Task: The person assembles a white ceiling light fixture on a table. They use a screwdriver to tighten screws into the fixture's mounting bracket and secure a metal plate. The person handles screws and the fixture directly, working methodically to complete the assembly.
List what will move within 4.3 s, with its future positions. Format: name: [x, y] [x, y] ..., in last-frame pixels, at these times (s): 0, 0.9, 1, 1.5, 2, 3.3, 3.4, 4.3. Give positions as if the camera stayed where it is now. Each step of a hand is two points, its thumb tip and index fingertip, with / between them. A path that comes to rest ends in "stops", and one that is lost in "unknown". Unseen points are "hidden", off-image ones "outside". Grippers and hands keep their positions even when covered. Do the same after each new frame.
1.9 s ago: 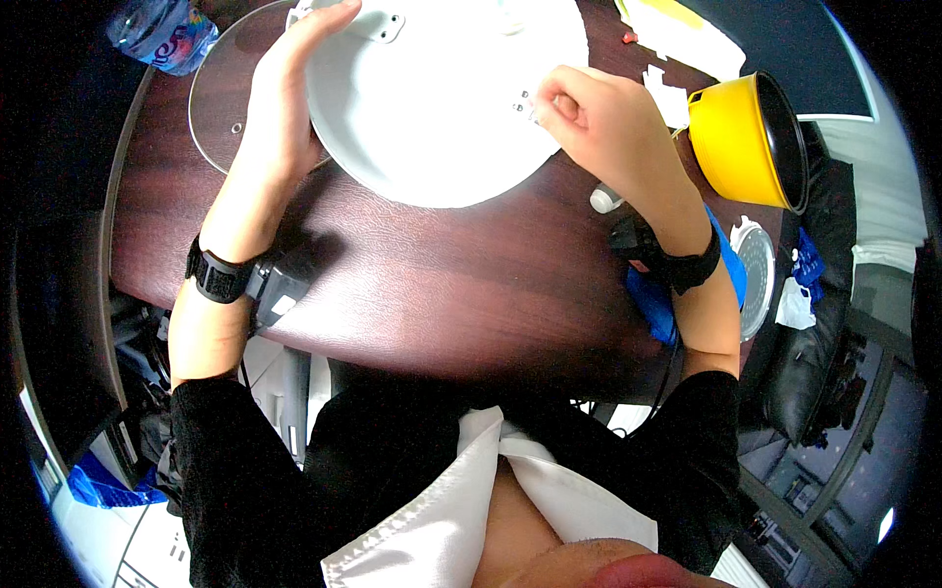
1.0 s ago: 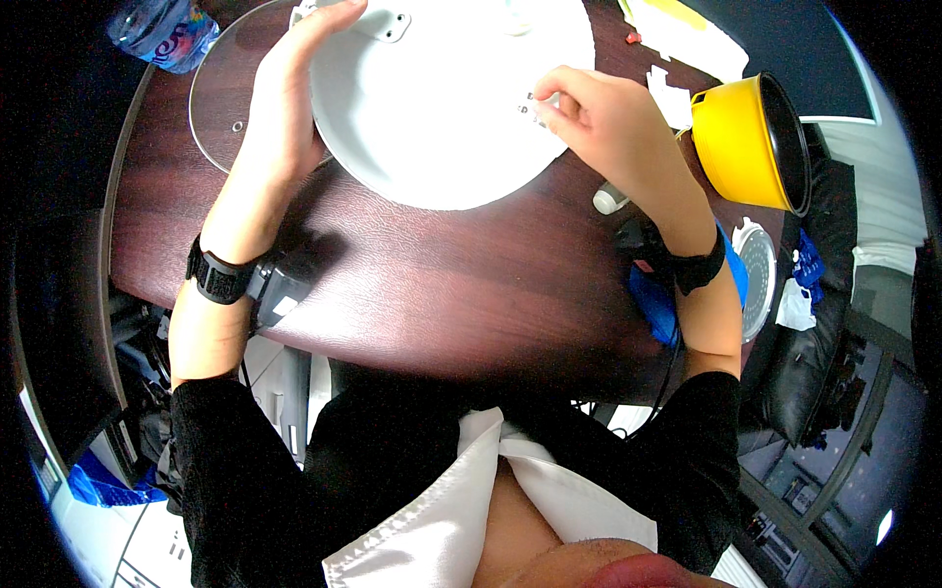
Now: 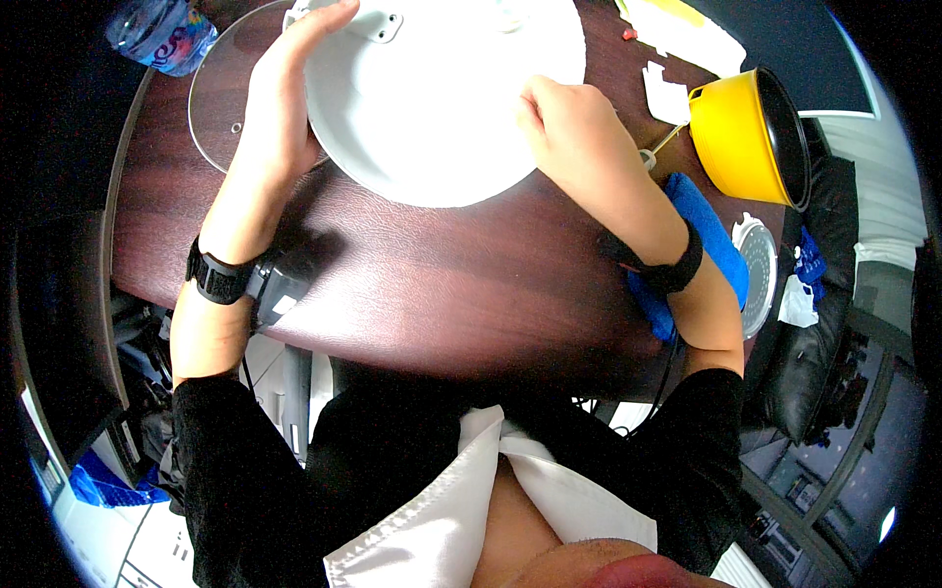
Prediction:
white round plastic fixture cover: [443, 79] [447, 83] [449, 84] [429, 62] [420, 44] [435, 43] [434, 44] [432, 52]
gray-handled screwdriver: [648, 157] [648, 157] [648, 157] [648, 157] [648, 157] [620, 175] stops
left hand: [321, 14]/[348, 9] [317, 18]/[346, 11] [315, 20]/[343, 10] [299, 4]/outside [283, 3]/outside outside [295, 0]/outside [308, 9]/outside
right hand: [525, 103]/[537, 110] [523, 109]/[536, 106] [523, 113]/[537, 110] [587, 69]/[594, 78] [648, 137]/[673, 178] [664, 146]/[684, 157] [664, 149]/[684, 161] [654, 160]/[680, 175]

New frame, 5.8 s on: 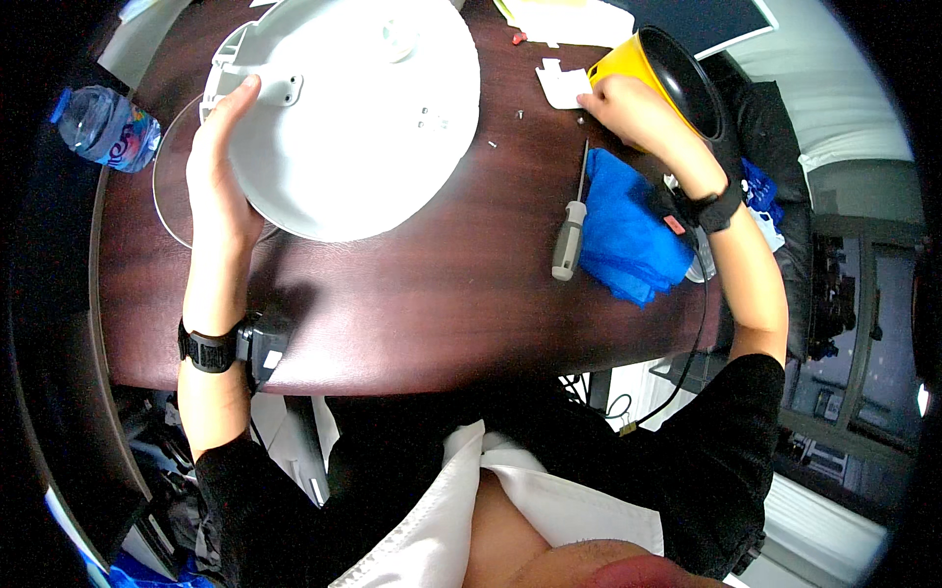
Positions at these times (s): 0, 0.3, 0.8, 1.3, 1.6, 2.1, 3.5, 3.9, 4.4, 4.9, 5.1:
gray-handled screwdriver: [575, 213] [575, 213] [575, 213] [575, 213] [575, 213] [575, 213] [613, 180] [627, 105] [552, 132] stops
left hand: [242, 86]/[266, 76] [246, 87]/[271, 75] [248, 84]/[275, 75] [246, 85]/[272, 75] [244, 87]/[270, 76] [249, 86]/[274, 75] [245, 81]/[273, 77] [245, 79]/[275, 77] [248, 81]/[278, 87] stops
right hand: [578, 95]/[602, 103] [585, 138]/[605, 148] [589, 111]/[596, 114] [582, 103]/[589, 105] [578, 101]/[585, 104] [562, 72]/[576, 77] [606, 198]/[607, 187] [618, 113]/[594, 109] [535, 144]/[561, 137] stops

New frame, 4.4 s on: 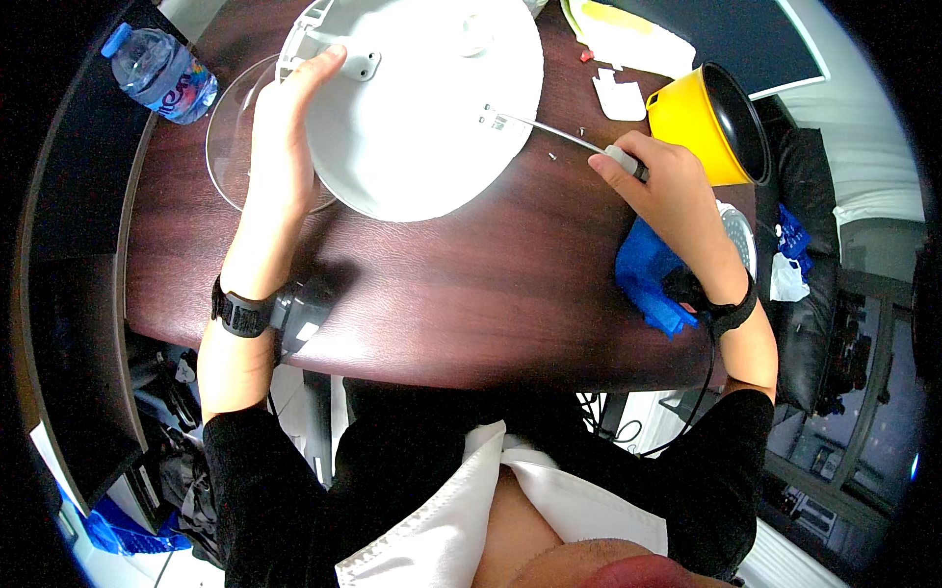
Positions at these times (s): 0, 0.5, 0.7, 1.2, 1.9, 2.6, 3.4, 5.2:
gray-handled screwdriver: [612, 154] [608, 149] [609, 151] [586, 184] [604, 172] [581, 186] [593, 136] [570, 155]
left hand: [328, 51]/[355, 63] [334, 55]/[362, 58] [334, 54]/[362, 62] [326, 96]/[339, 101] [326, 84]/[338, 101] [323, 95]/[333, 115] [332, 91]/[343, 105] [332, 101]/[345, 111]
right hand: [599, 165]/[623, 161] [595, 160]/[621, 152] [595, 163]/[625, 155] [586, 178]/[593, 217] [591, 185]/[618, 180] [577, 186]/[590, 219] [588, 136]/[585, 154] [513, 127]/[571, 172]

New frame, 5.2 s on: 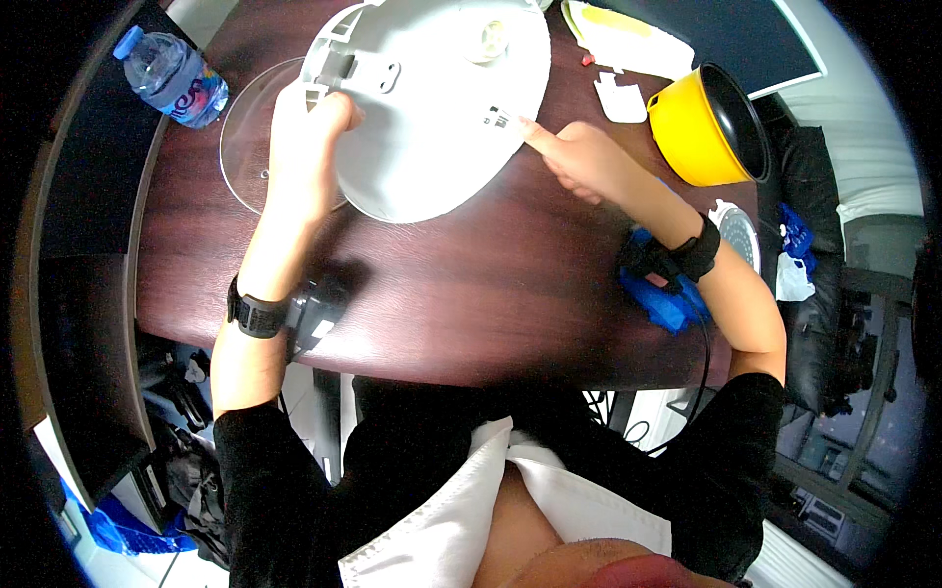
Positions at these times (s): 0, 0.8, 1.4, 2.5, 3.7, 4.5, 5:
gray-handled screwdriver: [574, 157] [604, 130] [572, 159] [582, 179] [608, 134] [597, 142] [598, 155]
left hand: [347, 104]/[358, 113] [343, 97]/[358, 110] [344, 112]/[356, 101] [357, 118]/[373, 112] [354, 109]/[365, 106] [359, 127]/[375, 118] [352, 113]/[359, 94]
right hand: [519, 130]/[575, 173] [535, 131]/[599, 136] [518, 131]/[559, 171] [533, 132]/[565, 171] [553, 125]/[589, 134] [535, 123]/[570, 134] [543, 126]/[575, 145]

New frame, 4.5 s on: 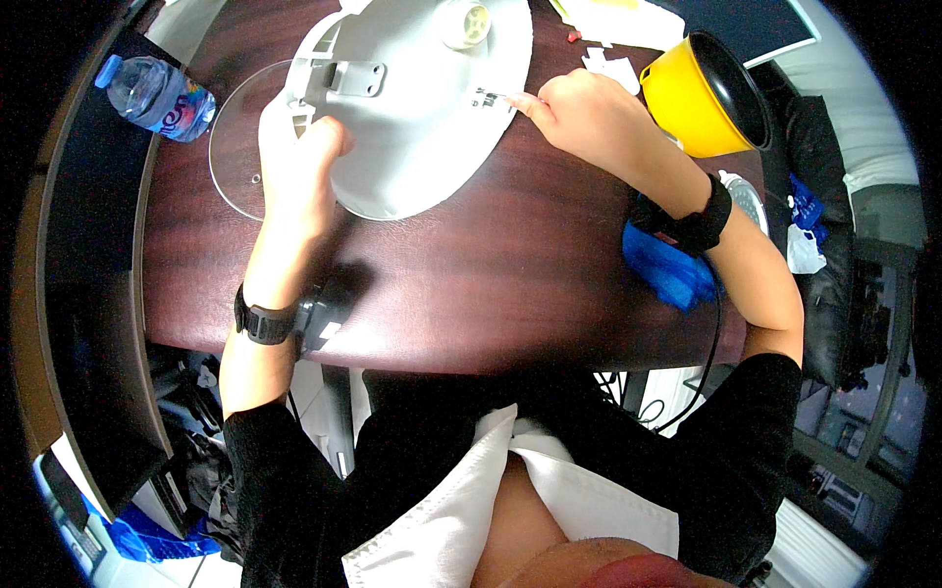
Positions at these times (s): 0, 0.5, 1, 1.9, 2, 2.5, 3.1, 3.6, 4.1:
gray-handled screwdriver: [584, 118] [587, 130] [600, 145] [633, 121] [631, 121] [634, 111] [626, 102] [576, 125] [593, 124]
left hand: [336, 127]/[351, 117] [329, 114]/[335, 94] [323, 123]/[329, 111] [322, 131]/[330, 127] [320, 129]/[330, 132] [315, 129]/[323, 123] [323, 124]/[326, 100] [327, 128]/[334, 119] [305, 124]/[312, 116]
right hand: [518, 104]/[557, 111] [528, 106]/[564, 123] [542, 123]/[578, 137] [546, 118]/[582, 117] [543, 118]/[585, 115] [541, 108]/[569, 108] [524, 99]/[552, 100] [506, 104]/[554, 129] [527, 109]/[561, 115]

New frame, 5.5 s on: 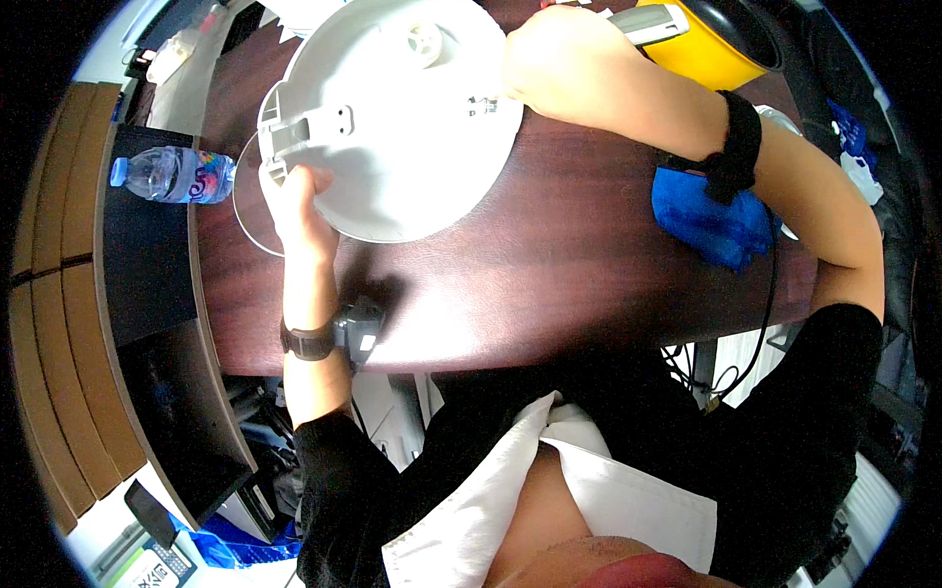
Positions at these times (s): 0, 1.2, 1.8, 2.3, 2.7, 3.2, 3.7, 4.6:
white round plastic fixture cover: [396, 115] [398, 111] [396, 113] [410, 103] [412, 102] [407, 109] [391, 107] [389, 99]
gray-handled screwdriver: [596, 43] [614, 76] [607, 76] [622, 91] [620, 106] [627, 108] [581, 98] [605, 91]
left hand: [324, 177]/[321, 170] [311, 167]/[321, 152] [312, 171]/[315, 140] [312, 164]/[314, 144] [313, 164]/[308, 122] [318, 173]/[307, 119] [313, 183]/[301, 125] [306, 176]/[297, 121]
right hand: [500, 89]/[538, 70] [519, 93]/[564, 85] [507, 100]/[552, 89] [519, 105]/[570, 94] [525, 107]/[582, 109] [520, 105]/[563, 107] [489, 93]/[539, 93] [517, 89]/[564, 88]

